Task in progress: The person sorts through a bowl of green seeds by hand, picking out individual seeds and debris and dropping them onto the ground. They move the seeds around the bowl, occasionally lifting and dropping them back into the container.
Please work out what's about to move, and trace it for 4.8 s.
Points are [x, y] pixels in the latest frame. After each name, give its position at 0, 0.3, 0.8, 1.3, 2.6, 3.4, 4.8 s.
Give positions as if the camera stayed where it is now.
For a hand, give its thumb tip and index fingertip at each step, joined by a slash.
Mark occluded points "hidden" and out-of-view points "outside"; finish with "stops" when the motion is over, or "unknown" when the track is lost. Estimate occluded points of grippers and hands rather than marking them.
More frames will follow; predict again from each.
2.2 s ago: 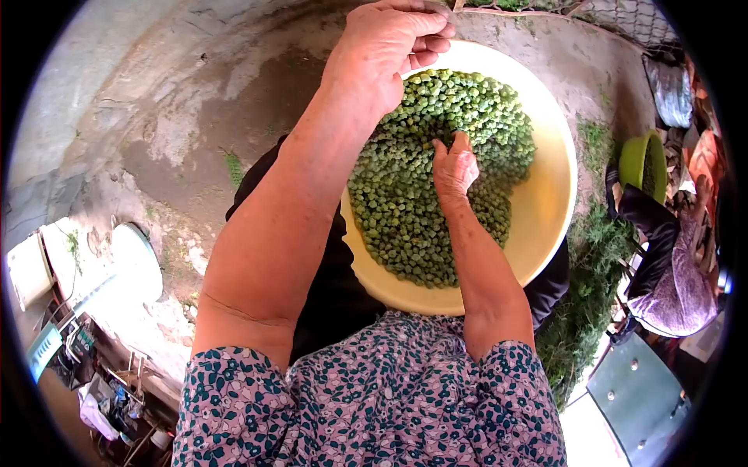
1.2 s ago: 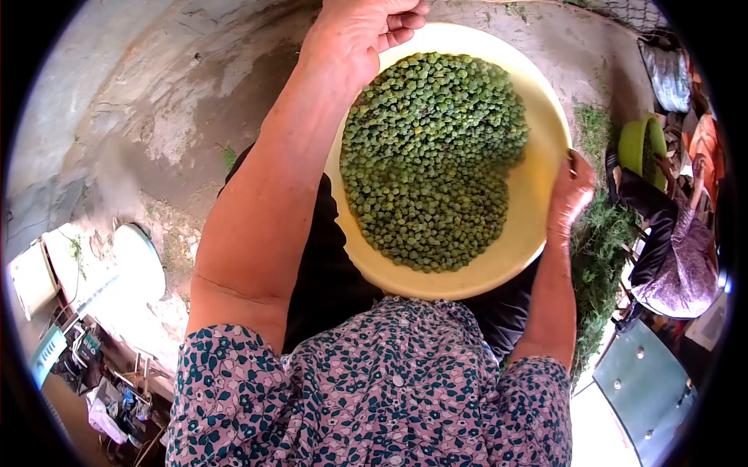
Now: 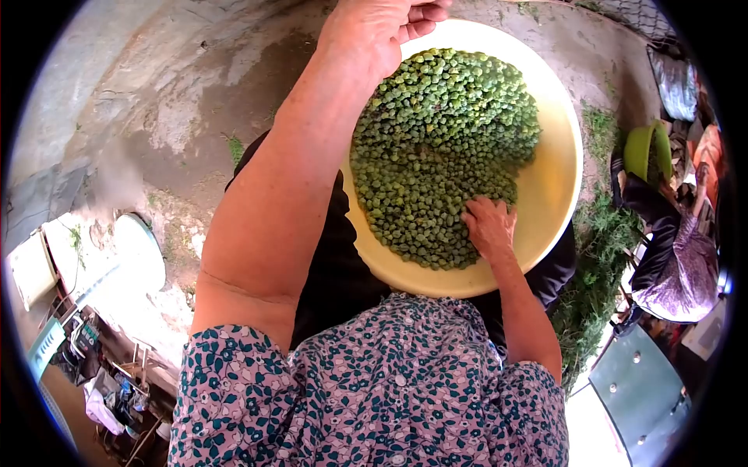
pile of green seeds: [442, 154] [441, 154] [444, 159] [444, 159] [444, 159] [442, 166] [461, 164]
left hand: outside outside [469, 8]/[476, 14] [512, 129]/[510, 128] [501, 116]/[506, 107] [506, 106]/[504, 105] [500, 124]/[504, 114]
right hand: [466, 217]/[471, 209] [466, 159]/[473, 155] [463, 133]/[463, 133] [513, 133]/[512, 123] [525, 183]/[526, 172] [448, 193]/[450, 190] [585, 201]/[587, 191]

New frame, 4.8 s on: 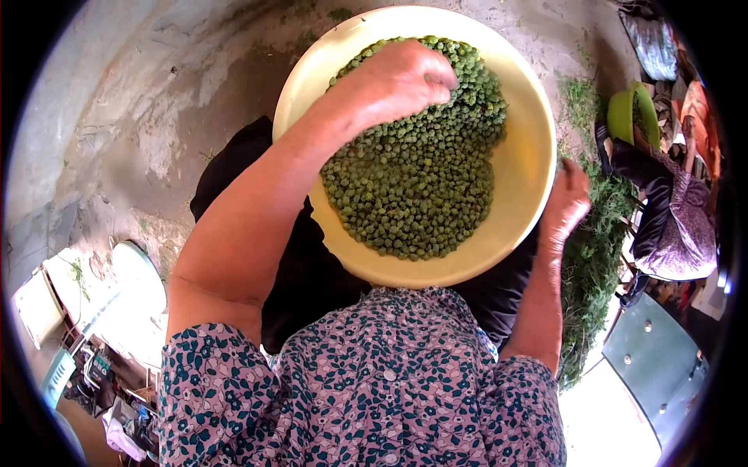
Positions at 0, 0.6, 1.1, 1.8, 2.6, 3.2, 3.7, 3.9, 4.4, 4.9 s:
left hand: [446, 100]/[451, 90] [431, 41]/[432, 36] [421, 36]/[425, 31] [414, 29]/[418, 23] [406, 11]/[408, 15] [404, 14]/[403, 18] [404, 18]/[402, 22] [411, 18]/[409, 21] [414, 13]/[413, 17] [426, 37]/[427, 29]
right hand: [563, 170]/[563, 159] [382, 187]/[391, 159] [381, 165]/[392, 134] [367, 196]/[372, 173] [357, 159]/[366, 124] [368, 230]/[367, 210] [429, 234]/[430, 215] [396, 184]/[400, 168] [421, 150]/[419, 138] [427, 133]/[425, 128]

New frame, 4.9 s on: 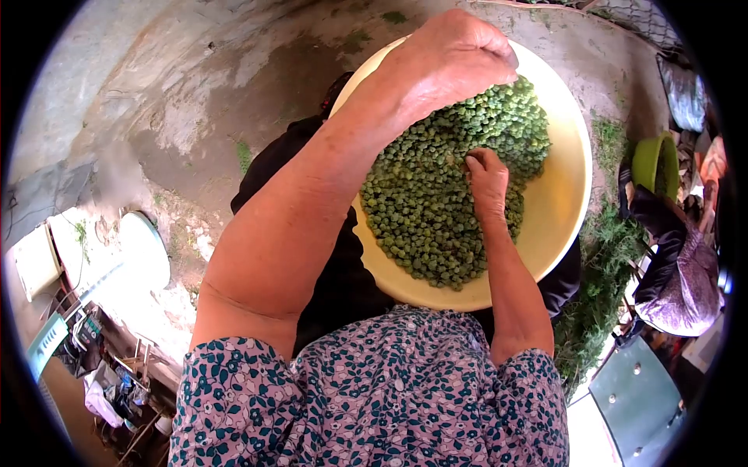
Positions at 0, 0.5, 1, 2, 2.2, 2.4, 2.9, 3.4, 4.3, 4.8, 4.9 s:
small leafy green sprig: hidden hidden hidden hidden hidden hidden hidden [447, 138] [504, 183] hidden hidden
left hand: [507, 77]/[506, 67] [497, 163]/[495, 155] [480, 202]/[490, 196] [504, 41]/[504, 48] [510, 44]/[509, 51] [502, 43]/[504, 49] [515, 42]/[515, 51] [508, 41]/[507, 51] [489, 171]/[506, 153] [492, 160]/[500, 140] [499, 125]/[503, 103]
right hand: [469, 158]/[468, 153] [516, 161]/[513, 155] [607, 227]/[613, 219] [413, 188]/[419, 161] [403, 204]/[402, 187] [426, 157]/[429, 148] [421, 127]/[433, 121] [453, 149]/[452, 142] [520, 195]/[512, 181] [614, 239]/[623, 229] [613, 234]/[623, 224]

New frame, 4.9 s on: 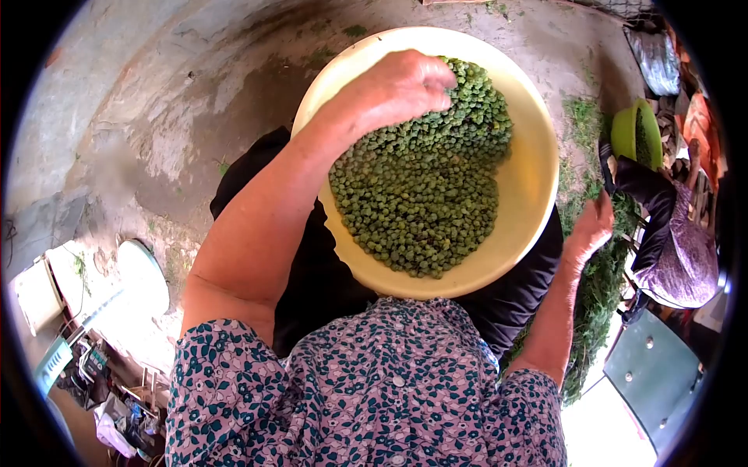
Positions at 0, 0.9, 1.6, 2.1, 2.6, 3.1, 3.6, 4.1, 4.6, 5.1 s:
left hand: [445, 105]/[449, 86] [435, 29]/[439, 37] [444, 41]/[447, 43] [443, 130]/[430, 121] [460, 138]/[457, 139] [451, 138]/[457, 126] [446, 55]/[448, 58] [451, 54]/[452, 56] [463, 65]/[462, 57] [455, 55]/[456, 49]
right hand: [594, 201]/[603, 190] [410, 148]/[420, 145] [418, 154]/[420, 148] [433, 159]/[433, 139] [468, 145]/[463, 133] [591, 187]/[601, 177] [381, 186]/[387, 162] [411, 148]/[413, 145] [402, 145]/[409, 137] [403, 143]/[404, 148]

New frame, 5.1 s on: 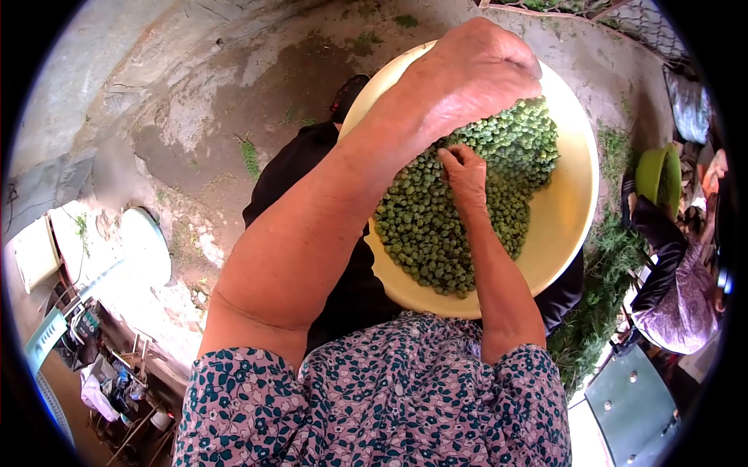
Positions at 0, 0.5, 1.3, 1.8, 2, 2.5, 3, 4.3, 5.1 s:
left hand: [530, 87]/[529, 79] [528, 79]/[525, 80] [528, 86]/[526, 76] [514, 85]/[516, 82] [532, 87]/[530, 77] [531, 77]/[525, 86] [528, 81]/[521, 85] [531, 94]/[533, 95] [533, 94]/[527, 91]
right hand: [440, 152]/[440, 156] [620, 215]/[633, 209] [450, 161]/[454, 157] [439, 168]/[441, 162] [431, 165]/[433, 159] [544, 190]/[545, 181] [495, 174]/[503, 160] [476, 162]/[486, 155] [488, 170]/[489, 162]

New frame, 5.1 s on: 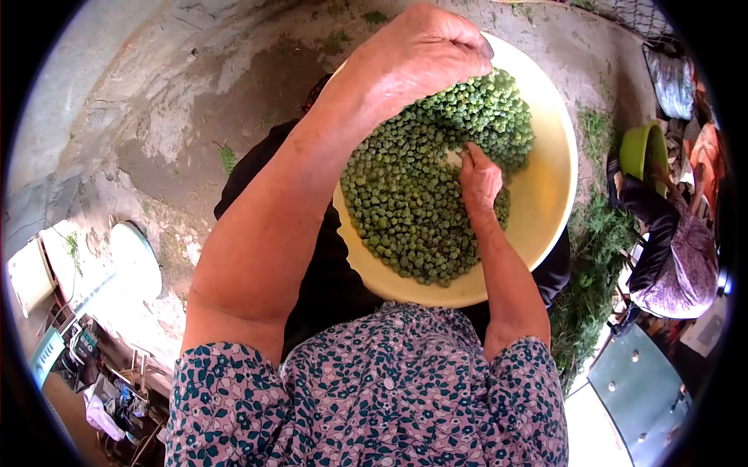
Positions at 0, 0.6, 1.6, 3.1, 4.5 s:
pile of green seeds: [430, 172] [435, 173] [431, 168] [426, 152] [401, 154]
left hand: [491, 67]/[486, 66] [498, 71]/[492, 73] [475, 86]/[475, 78] [412, 244]/[416, 231] [368, 144]/[376, 130]
right hand: [464, 156]/[464, 148] [451, 179]/[451, 175] [463, 170]/[468, 166] [586, 263]/[591, 256] [529, 136]/[534, 119]

